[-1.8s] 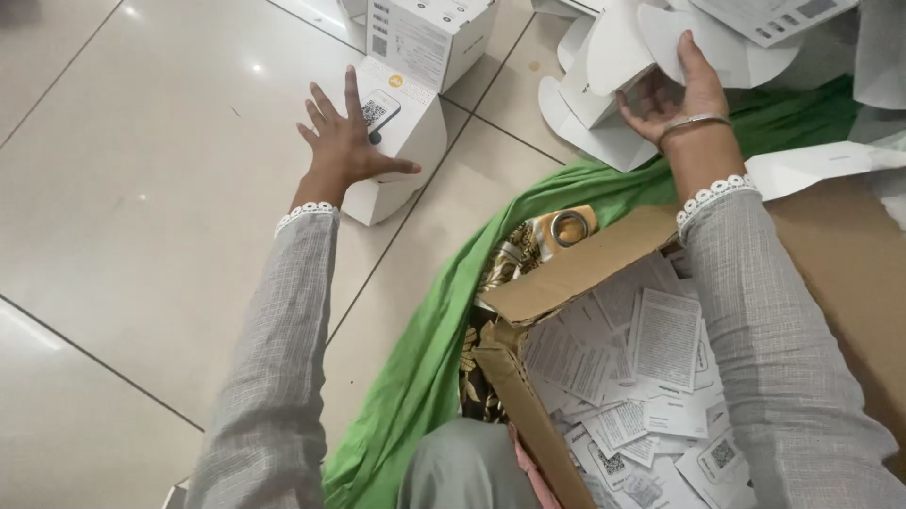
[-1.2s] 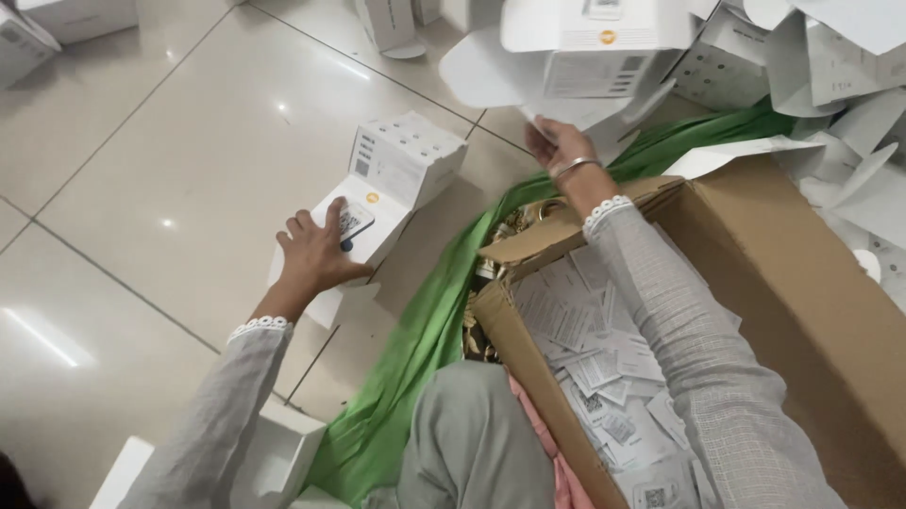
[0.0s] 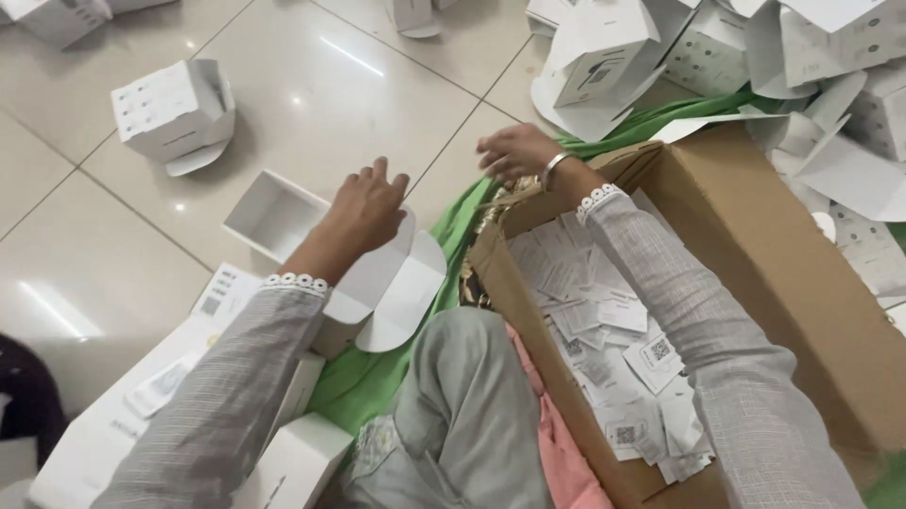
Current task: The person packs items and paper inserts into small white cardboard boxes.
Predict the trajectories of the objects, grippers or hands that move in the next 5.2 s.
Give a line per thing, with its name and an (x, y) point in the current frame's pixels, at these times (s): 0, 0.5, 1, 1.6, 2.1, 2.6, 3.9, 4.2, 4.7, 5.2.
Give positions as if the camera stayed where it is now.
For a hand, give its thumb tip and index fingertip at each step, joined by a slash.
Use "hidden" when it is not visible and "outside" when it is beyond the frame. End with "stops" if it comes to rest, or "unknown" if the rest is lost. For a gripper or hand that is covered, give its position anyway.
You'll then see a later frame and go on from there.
white box with QR code and icons: (602, 59) (567, 47) (514, 67) (278, 379) (286, 396) (303, 374) (262, 469) (281, 439) (303, 417) (285, 408)
white box with printed sides: (297, 464) hidden hidden (267, 479) (158, 507) outside stops
left hand: (401, 214)/(398, 183) (445, 210)/(463, 182) (384, 338)/(410, 309) (335, 415)/(332, 406) (243, 415)/(237, 401) (338, 416)/(302, 378) (309, 431)/(282, 402) (295, 428)/(254, 428) (342, 501)/(301, 441) (304, 492)/(289, 432)
right hand: (480, 143)/(480, 155) (568, 60)/outside (495, 104)/(448, 85) (342, 368)/(273, 331) (341, 422)/(316, 420) (340, 403)/(351, 327) (350, 367)/(344, 362) (322, 389)/(322, 409) (350, 363)/(354, 349) (343, 364)/(320, 373)

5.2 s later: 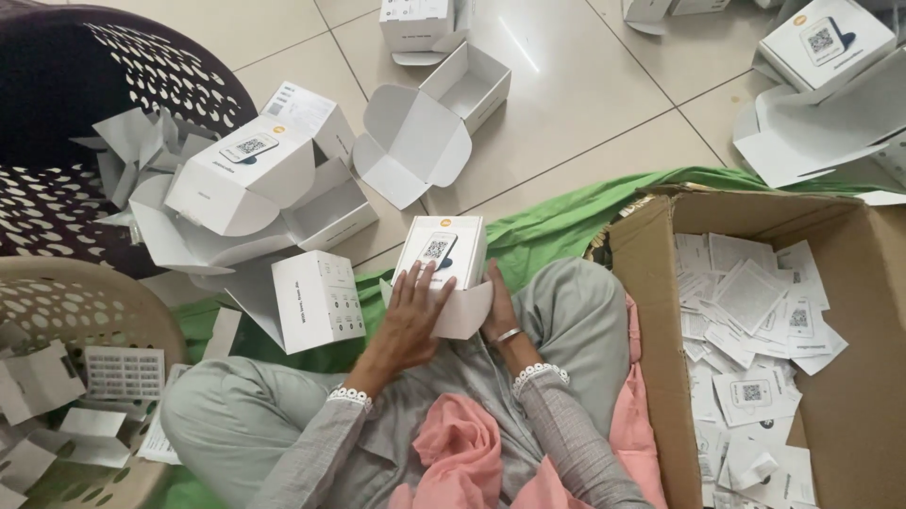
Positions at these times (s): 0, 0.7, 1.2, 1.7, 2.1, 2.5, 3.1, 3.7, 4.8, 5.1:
white box with QR code and icons: (443, 266) (446, 263) (438, 262) (415, 289) stops
QR code paper leaflets: hidden hidden hidden hidden hidden hidden (731, 374) (704, 344) (714, 315) (701, 295)
left hand: (429, 334)/(452, 278) (425, 220)/(427, 206) (396, 129)/(411, 77) (540, 193)/(548, 158) (765, 341)/(783, 321) (713, 372)/(725, 361) (746, 365)/(739, 336) (702, 330)/(698, 317) (693, 290)/(693, 306) (683, 276)/(688, 286)
right hand: (492, 262)/(462, 262) (497, 265)/(490, 253) (475, 276)/(479, 259) (578, 235)/(570, 212) (768, 345)/(782, 335) (710, 417)/(773, 404) (781, 351)/(754, 350) (723, 403)/(781, 399) (763, 336)/(827, 314) (798, 339)/(851, 329)

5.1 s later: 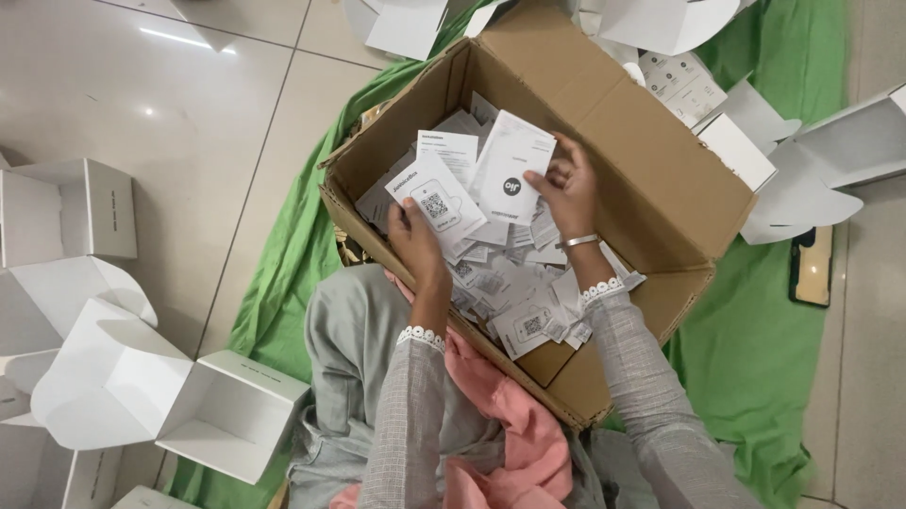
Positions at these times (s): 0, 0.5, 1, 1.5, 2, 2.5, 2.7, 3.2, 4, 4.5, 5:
QR code paper leaflets: (436, 202) (470, 206) (276, 300) outside outside (283, 250) (368, 211) (449, 212) (136, 363) (214, 376) (243, 394)
paper leaflet with round black logo: (511, 170) (509, 162) (309, 238) (76, 489) (99, 462) (362, 199) (477, 155) hidden hidden hidden hidden
left hand: (407, 201)/(422, 203) (442, 195)/(446, 196) (236, 296)/(250, 298) outside outside (246, 249)/(270, 252) (332, 200)/(336, 184) (429, 196)/(437, 204) (125, 360)/(143, 354) (227, 377)/(220, 375) outside
right hand: (523, 176)/(549, 134) (507, 182)/(520, 158) (329, 279)/(332, 268) (105, 501)/(119, 483) (99, 458)/(114, 440) (378, 195)/(388, 191) (486, 162)/(490, 160) (479, 265)/(487, 247) (188, 355)/(186, 333) (233, 392)/(228, 382) outside

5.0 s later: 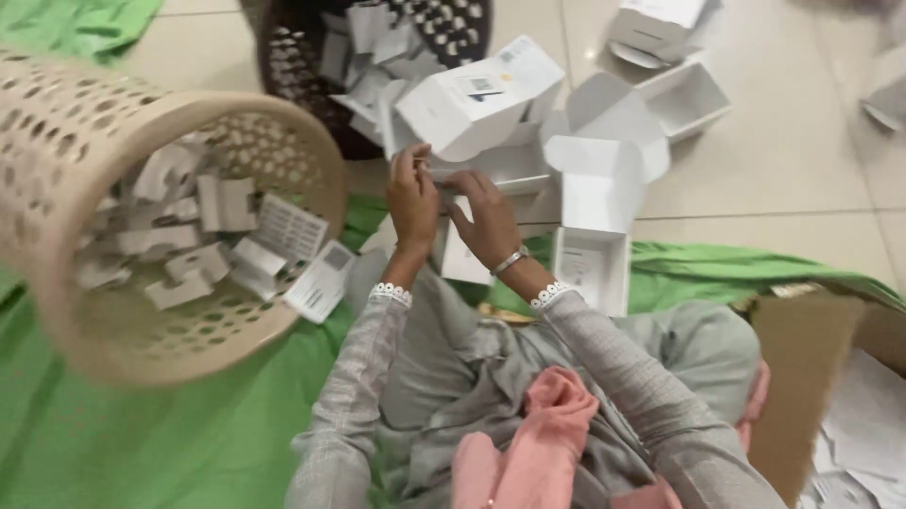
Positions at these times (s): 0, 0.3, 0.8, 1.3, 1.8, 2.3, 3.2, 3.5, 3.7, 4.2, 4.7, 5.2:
white box with printed sides: (467, 252) (467, 252) (467, 252) (467, 252) (467, 252) (467, 252) (467, 252) (467, 252) (467, 252) (482, 238) (483, 225) (486, 227)
small folded cardboard divider: (258, 266) (263, 256) (271, 240) (480, 184) (654, 244) (621, 262) (602, 276) (610, 273) (603, 272) (582, 240) stops
white cardboard tray insert: hidden hidden hidden hidden hidden hidden hidden hidden hidden (386, 117) (420, 117) (427, 114)
left hand: (424, 171)/(427, 153) (262, 227)/(251, 216) (268, 257)/(268, 258) (454, 190)/(458, 184) (658, 274)/(636, 214) (594, 255)/(598, 240) (594, 250)/(609, 241) (597, 243)/(607, 236) (571, 216)/(577, 203) (450, 171)/(418, 171) (437, 132)/(429, 99) (455, 124)/(456, 81)
right hand: (450, 209)/(452, 186) (310, 256)/(303, 237) (325, 269)/(322, 248) (479, 213)/(500, 158) (677, 232)/(683, 230) (626, 279)/(631, 269) (594, 297)/(602, 281) (591, 296)/(600, 280) (583, 259)/(581, 257) (469, 255)/(468, 224) (495, 235)/(502, 209) (497, 234)/(504, 209)

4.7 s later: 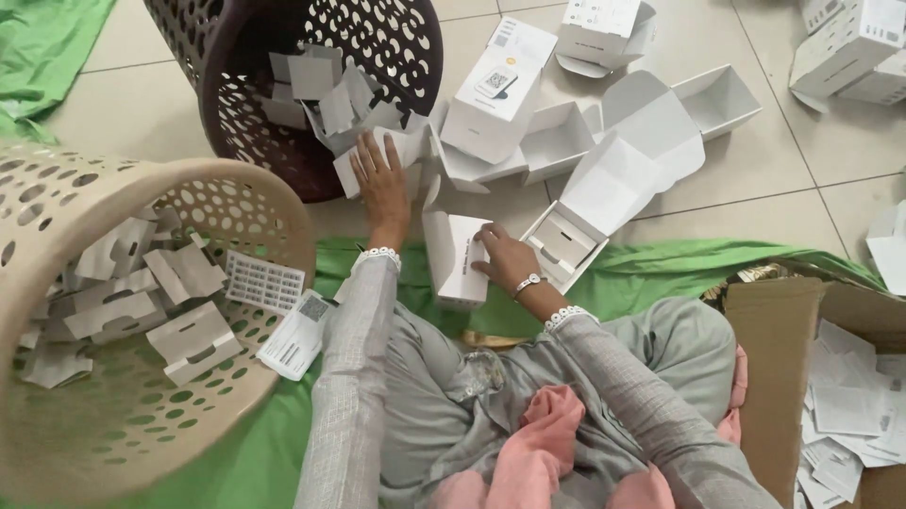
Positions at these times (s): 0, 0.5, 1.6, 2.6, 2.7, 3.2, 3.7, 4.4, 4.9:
white box with QR code and icons: (566, 240) (566, 240) (566, 240) (566, 240) (566, 240) (566, 240) (566, 240) (584, 289) (581, 275)
white cardboard tray insert: (379, 158) (384, 152) (594, 267) (604, 272) (597, 276) (593, 284) (596, 282) (596, 282) (583, 273)
left hand: (399, 172)/(387, 140) (415, 159)/(411, 116) (612, 226)/(607, 221) (591, 236)/(582, 235) (588, 230)/(583, 226) (591, 235)/(590, 233) (599, 245)/(600, 241) (587, 244)/(569, 241) (587, 280)/(576, 236)
right hand: (475, 268)/(479, 241) (477, 268)/(481, 241) (595, 323)/(594, 316) (653, 265)/(644, 237) (645, 271)/(641, 245) (632, 280)/(641, 259) (616, 286)/(629, 259) (600, 306)/(624, 258) (599, 296)/(596, 263)

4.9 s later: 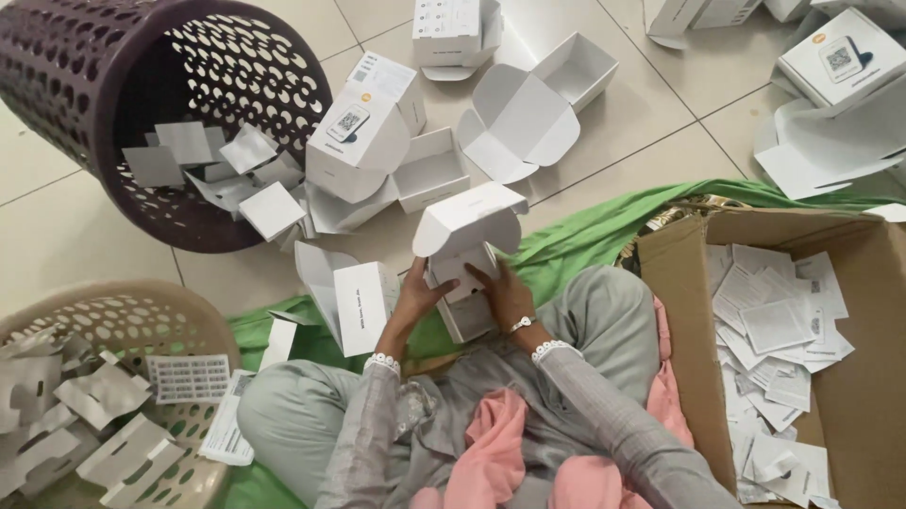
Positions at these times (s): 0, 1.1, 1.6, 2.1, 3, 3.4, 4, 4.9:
white box with QR code and icons: (467, 276) (457, 296) (454, 296) (498, 355) hidden hidden hidden hidden
open white cardboard box: (425, 170) (425, 170) (425, 170) (425, 170) (411, 176) (434, 217) (446, 291) (417, 286)
left hand: (459, 283)/(439, 245) (418, 290)/(406, 270) (427, 294)/(422, 293) (398, 268)/(376, 249) (397, 265)/(382, 244) (396, 271)/(379, 256) (457, 247)/(445, 228) (654, 296)/(642, 282)
right hand: (483, 292)/(468, 263) (506, 263)/(499, 270) (474, 285)/(480, 272) (498, 309)/(501, 309) (431, 231)/(415, 190) (421, 246)/(421, 240) (479, 266)/(477, 259) (659, 308)/(689, 270)

